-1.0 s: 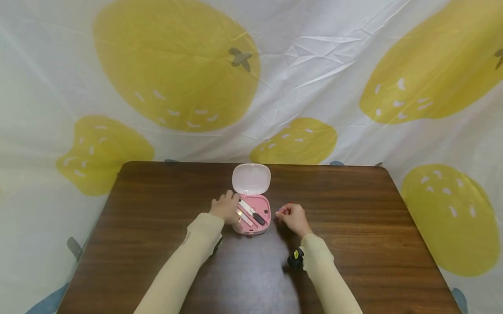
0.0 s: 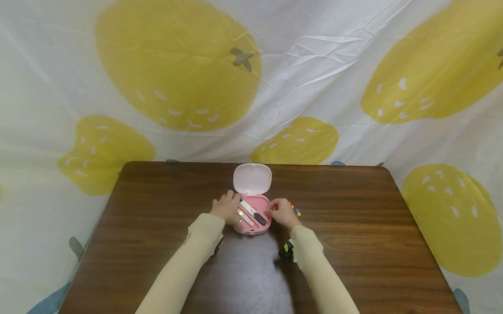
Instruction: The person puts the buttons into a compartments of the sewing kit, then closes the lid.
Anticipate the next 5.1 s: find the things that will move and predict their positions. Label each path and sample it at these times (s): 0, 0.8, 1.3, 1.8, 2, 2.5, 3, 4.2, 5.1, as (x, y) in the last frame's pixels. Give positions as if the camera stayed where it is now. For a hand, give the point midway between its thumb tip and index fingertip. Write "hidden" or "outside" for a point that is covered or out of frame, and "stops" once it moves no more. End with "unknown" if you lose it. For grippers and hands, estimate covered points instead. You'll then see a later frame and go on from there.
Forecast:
right hand: (268, 208) (266, 208) (269, 206) (280, 207) (283, 207) (298, 208) (304, 212) (299, 211) (300, 212)

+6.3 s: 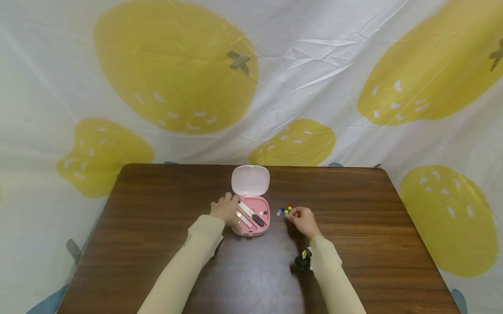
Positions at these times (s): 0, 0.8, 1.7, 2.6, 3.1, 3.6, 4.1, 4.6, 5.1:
yellow button: (288, 216) (275, 210) (267, 209) stops
right hand: (290, 214) (278, 207) (268, 205) (267, 205) (267, 204) (281, 202) (290, 204) (291, 210) (289, 213)

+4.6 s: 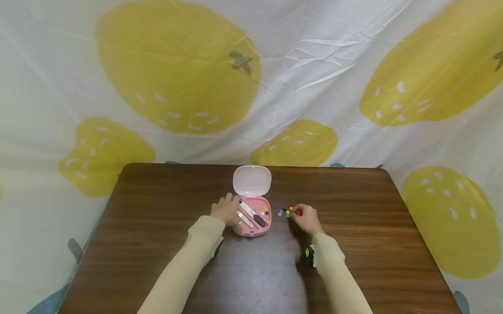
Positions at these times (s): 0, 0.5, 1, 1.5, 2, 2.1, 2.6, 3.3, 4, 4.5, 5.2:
light blue button: (288, 215) (288, 215) (287, 216) (288, 216) (288, 217) (288, 217) (288, 216) (287, 218) (282, 215) (273, 212) (264, 210)
right hand: (293, 211) (291, 213) (290, 213) (290, 213) (289, 214) (289, 214) (290, 214) (290, 215) (284, 212) (276, 209) (267, 208)

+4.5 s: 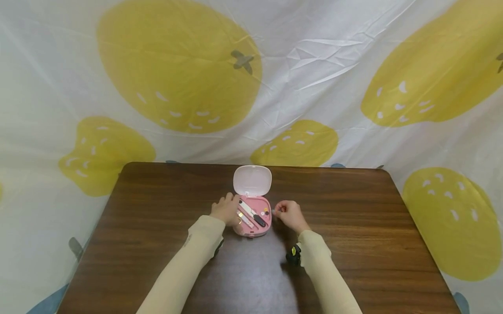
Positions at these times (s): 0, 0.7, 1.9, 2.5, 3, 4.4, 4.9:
light blue button: (273, 212) (264, 210) stops
right hand: (276, 209) (267, 208) (265, 206) (273, 201) (292, 202) (298, 209) (298, 209)

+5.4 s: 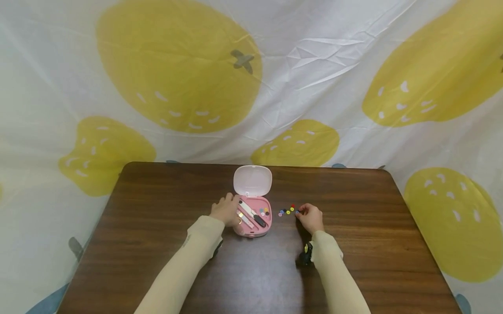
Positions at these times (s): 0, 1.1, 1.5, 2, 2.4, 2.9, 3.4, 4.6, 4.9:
blue button: (298, 213) (297, 214) (296, 215) (296, 215) (296, 215) (291, 210) (284, 209) (268, 206) (267, 206)
right hand: (298, 209) (298, 211) (299, 213) (298, 213) (297, 212) (293, 209) (286, 207) (270, 204) (268, 204)

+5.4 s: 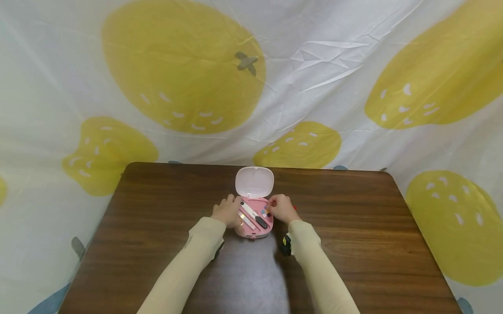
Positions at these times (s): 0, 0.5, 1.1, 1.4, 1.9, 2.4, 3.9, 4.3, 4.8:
right hand: (270, 205) (269, 204) (275, 202) (281, 201) (285, 208) (284, 213) stops

